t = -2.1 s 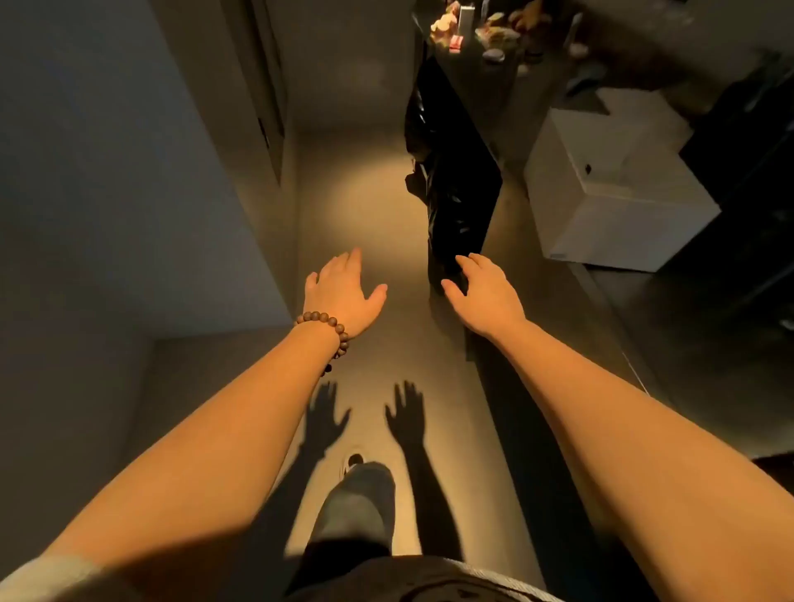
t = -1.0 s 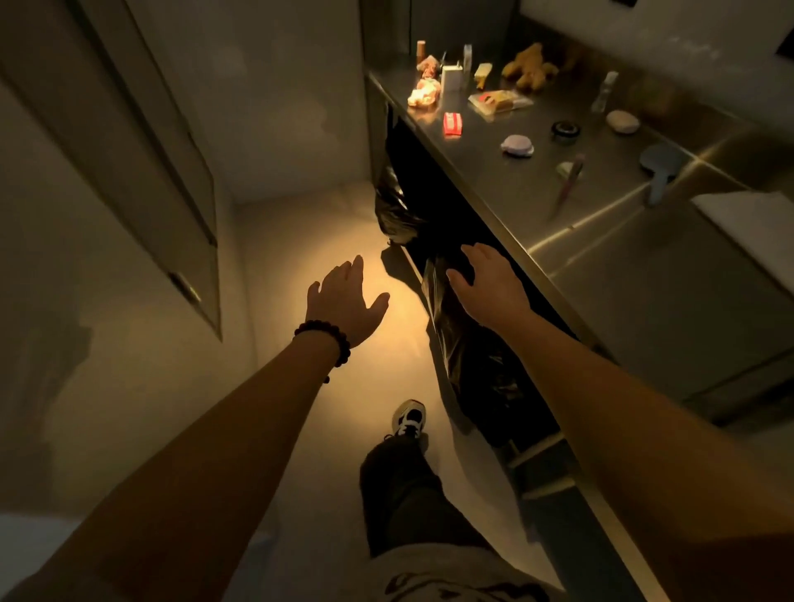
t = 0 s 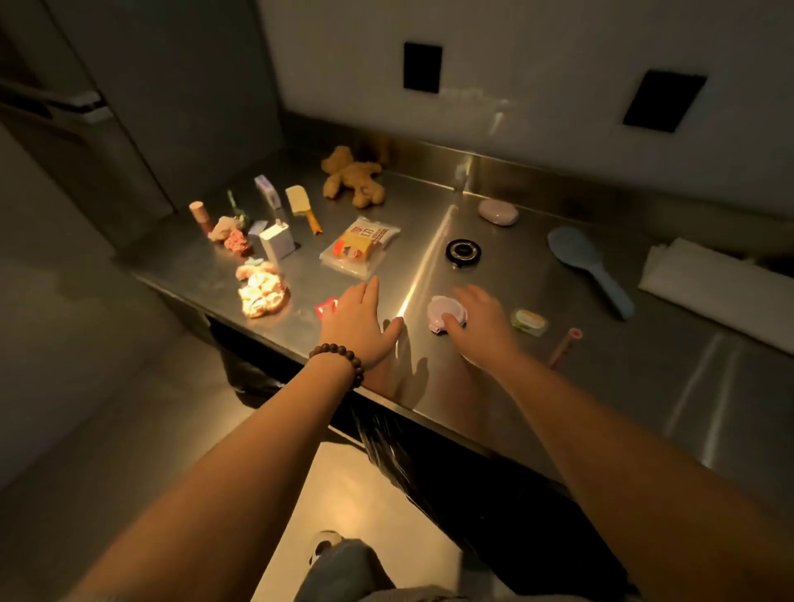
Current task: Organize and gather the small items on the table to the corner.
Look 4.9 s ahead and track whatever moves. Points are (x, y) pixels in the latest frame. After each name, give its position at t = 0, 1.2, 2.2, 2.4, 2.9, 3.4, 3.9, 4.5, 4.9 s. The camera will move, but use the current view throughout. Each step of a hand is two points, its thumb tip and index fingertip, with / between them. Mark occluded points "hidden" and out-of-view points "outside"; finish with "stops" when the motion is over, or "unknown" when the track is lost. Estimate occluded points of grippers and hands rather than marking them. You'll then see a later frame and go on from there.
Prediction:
red and white packet: (325, 308) (325, 308) (387, 323) (408, 299) (442, 245) (451, 231) (452, 197) stops
lilac round case: (444, 313) (444, 313) (447, 308) (464, 291) (497, 242) (486, 226) stops
yellow snack bag: (360, 245) (360, 245) (360, 245) (360, 245) (360, 245) (360, 245) (366, 240) (400, 216) (412, 204)
black round compact with gold ring: (463, 252) (463, 252) (463, 252) (463, 252) (463, 252) (463, 252) (458, 245) (446, 227) (449, 215)
left hand: (400, 313)/(373, 274) (365, 289)/(360, 252) (394, 327)/(390, 284) (413, 303)/(406, 259) (449, 243)/(435, 213) (459, 227)/(442, 196) (394, 237)/(357, 207) (415, 212)/(396, 194) (427, 200)/(407, 182)
right hand: (444, 316)/(454, 294) (426, 298)/(446, 279) (438, 318)/(451, 291) (454, 301)/(467, 275) (488, 249)/(498, 229) (476, 233)/(493, 208) (435, 246)/(462, 224) (435, 231)/(448, 205) (438, 214)/(456, 195)

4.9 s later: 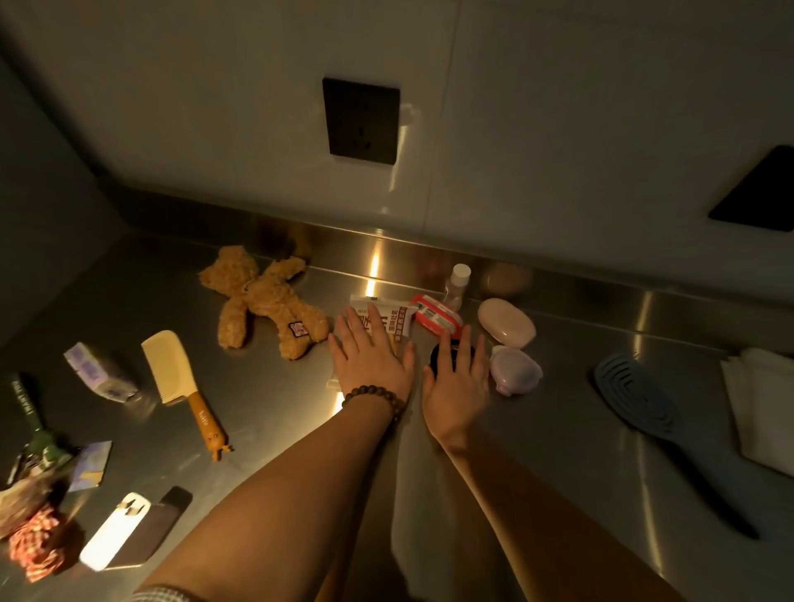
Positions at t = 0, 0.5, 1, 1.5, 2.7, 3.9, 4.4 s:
white charger plug: (127, 531) (127, 531) (125, 535) (124, 538) (479, 336) (424, 322) (428, 318)
cream scrunchie with pink hair clip: hidden hidden hidden outside (403, 289) stops
left hand: (406, 336)/(366, 303) (407, 336)/(370, 301) (206, 465)/(167, 406) outside/(49, 574) (395, 269)/(371, 250) (432, 362)/(374, 290) (319, 364)/(281, 313)
right hand: (428, 359)/(452, 322) (420, 361)/(446, 320) (253, 471)/(266, 402) (140, 542)/(92, 501) (488, 340)/(486, 316) (418, 332)/(414, 287) (337, 355)/(343, 304)

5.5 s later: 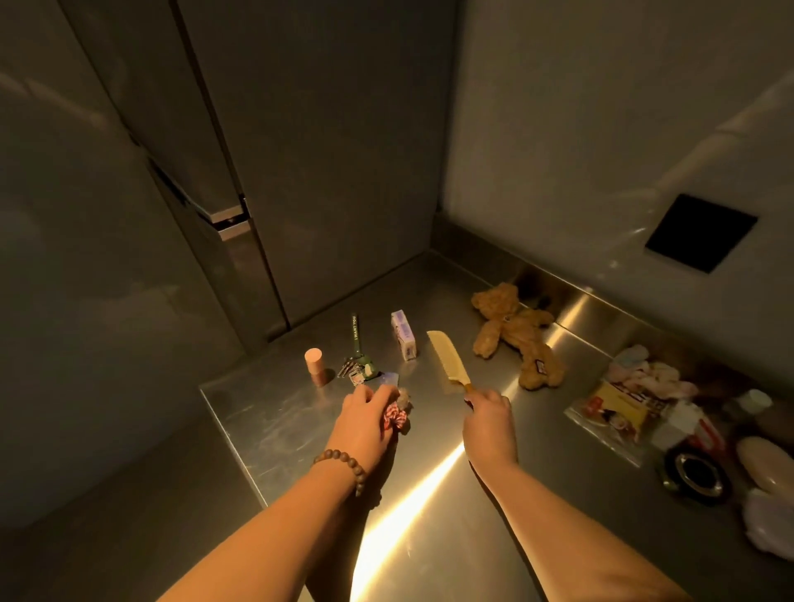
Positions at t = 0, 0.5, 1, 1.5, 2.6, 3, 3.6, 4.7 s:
red checked and beige scrunchies: (396, 415) (510, 384) (553, 375) (594, 346) stops
yellow cleaver-shaped knife: (453, 364) (571, 344) (575, 356) hidden hidden hidden hidden hidden
brown teddy bear: (517, 333) (517, 333) (517, 333) (517, 333) (559, 316) (567, 352) (572, 360) (572, 360)
pink cylindrical tube: (316, 366) (316, 366) (316, 366) (316, 366) (316, 366) (316, 366) (316, 366) (350, 347)
keys with green strap: (359, 361) (359, 361) (359, 361) (359, 361) (359, 361) (359, 361) (359, 361) (381, 365)
left hand: (391, 415)/(398, 387) (518, 388)/(520, 356) (557, 377)/(566, 350) (596, 349)/(605, 314) (545, 349)/(548, 315) (583, 426)/(560, 361) (435, 356)/(433, 333) (362, 354)/(355, 341)
right hand: (475, 409)/(466, 389) (594, 399)/(589, 376) (606, 395)/(602, 373) (608, 339)/(613, 320) (572, 349)/(577, 310) (592, 397)/(592, 356) (463, 368)/(465, 336) (398, 368)/(389, 356)

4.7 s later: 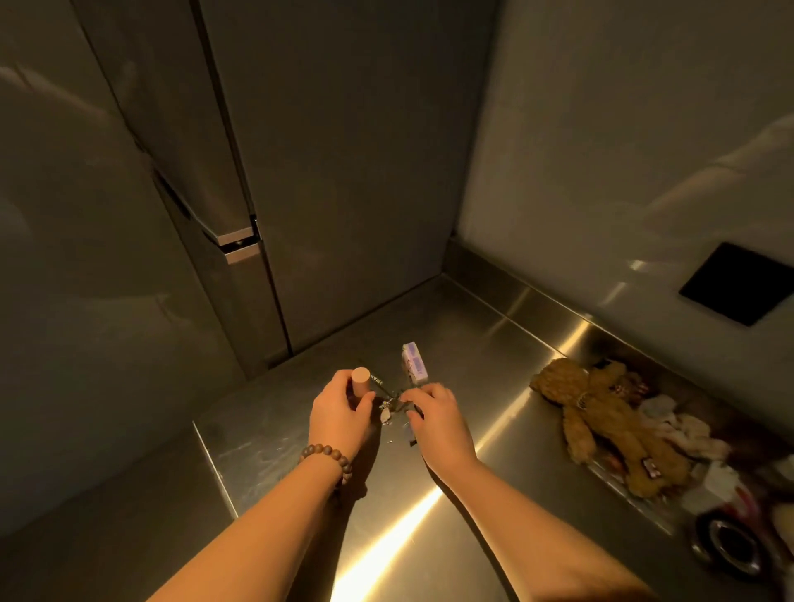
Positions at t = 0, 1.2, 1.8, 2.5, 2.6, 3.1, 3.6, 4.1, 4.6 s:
pink cylindrical tube: (360, 382) (677, 412) hidden hidden hidden hidden hidden hidden hidden
keys with green strap: (391, 402) (767, 485) hidden hidden hidden (750, 503) stops
purple tissue pack: (414, 364) (414, 364) (414, 364) (414, 364) (416, 365) (531, 406) (743, 595) (689, 568) (702, 577)
left hand: (372, 392)/(365, 377) (698, 444)/(688, 414) (678, 453)/(660, 388) (418, 396)/(386, 327) (419, 393)/(394, 326) (513, 400)/(521, 383) (720, 588)/(729, 574) (679, 595)/(678, 533) outside/(714, 578)
right hand: (409, 407)/(400, 393) (774, 510)/(784, 478) (692, 470)/(730, 435) (412, 395)/(441, 362) (407, 384)/(433, 360) (544, 421)/(543, 400) outside/(771, 598) outside/(727, 570) outside

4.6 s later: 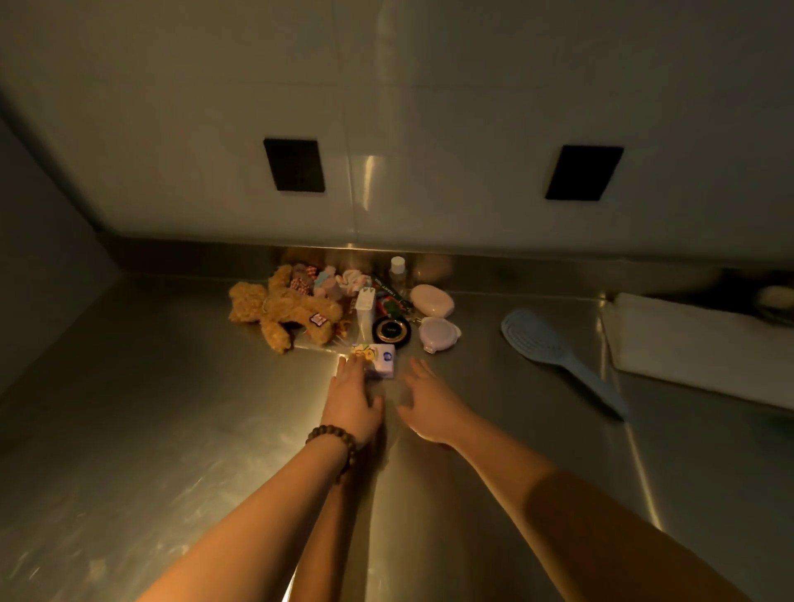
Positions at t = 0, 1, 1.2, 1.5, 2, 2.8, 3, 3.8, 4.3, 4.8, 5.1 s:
small green and white case: hidden (549, 484) (530, 463) (472, 398) (412, 349) (414, 349) (414, 349) stops
pink lip gloss tube: hidden (598, 510) (595, 497) (542, 414) (448, 303) (418, 299) (419, 309) stops
blue hairbrush: (557, 355) (557, 355) (557, 355) (557, 355) (557, 355) (557, 355) (557, 355) (487, 297) (329, 255) (318, 276) (319, 276)
left hand: (380, 393)/(369, 356) (546, 494)/(550, 464) (535, 469)/(533, 442) (473, 404)/(471, 378) (415, 354)/(414, 341) (417, 358)/(417, 334) (424, 352)/(421, 318) (473, 335)/(440, 269) (325, 274)/(276, 228) (322, 289)/(286, 263) (318, 282)/(283, 260)
right hand: (394, 401)/(399, 359) (600, 561)/(624, 512) (582, 514)/(589, 521) (523, 431)/(526, 426) (439, 308)/(440, 302) (412, 302)/(411, 287) (433, 309)/(452, 277) (518, 328)/(519, 309) (361, 263)/(352, 247) (349, 278)/(339, 270) (352, 276)/(343, 266)

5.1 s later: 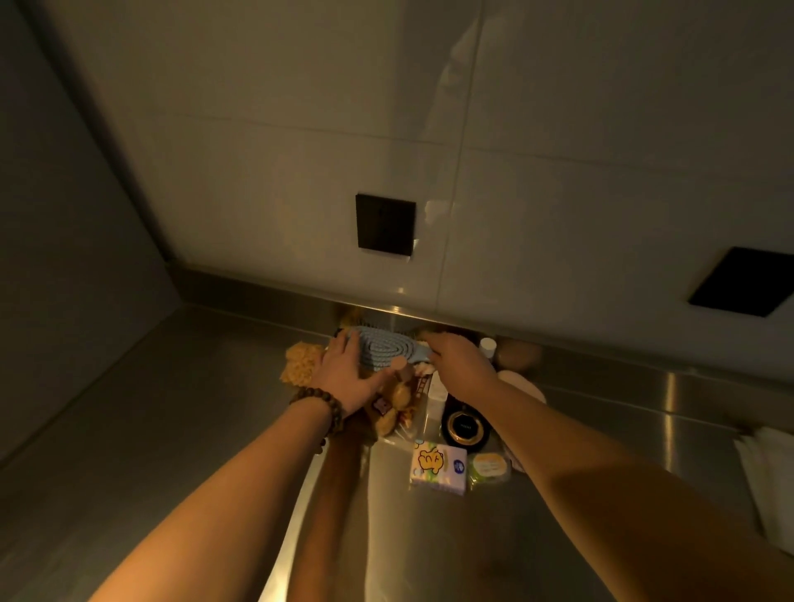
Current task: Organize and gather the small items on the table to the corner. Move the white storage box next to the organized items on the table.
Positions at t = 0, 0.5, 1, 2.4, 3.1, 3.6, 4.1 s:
blue hairbrush: (393, 349) (414, 362) stops
left hand: (396, 364)/(357, 326) (462, 456)/(425, 393) outside/(594, 554) unknown
right hand: (433, 358)/(422, 342) (516, 429)/(520, 401) outside unknown

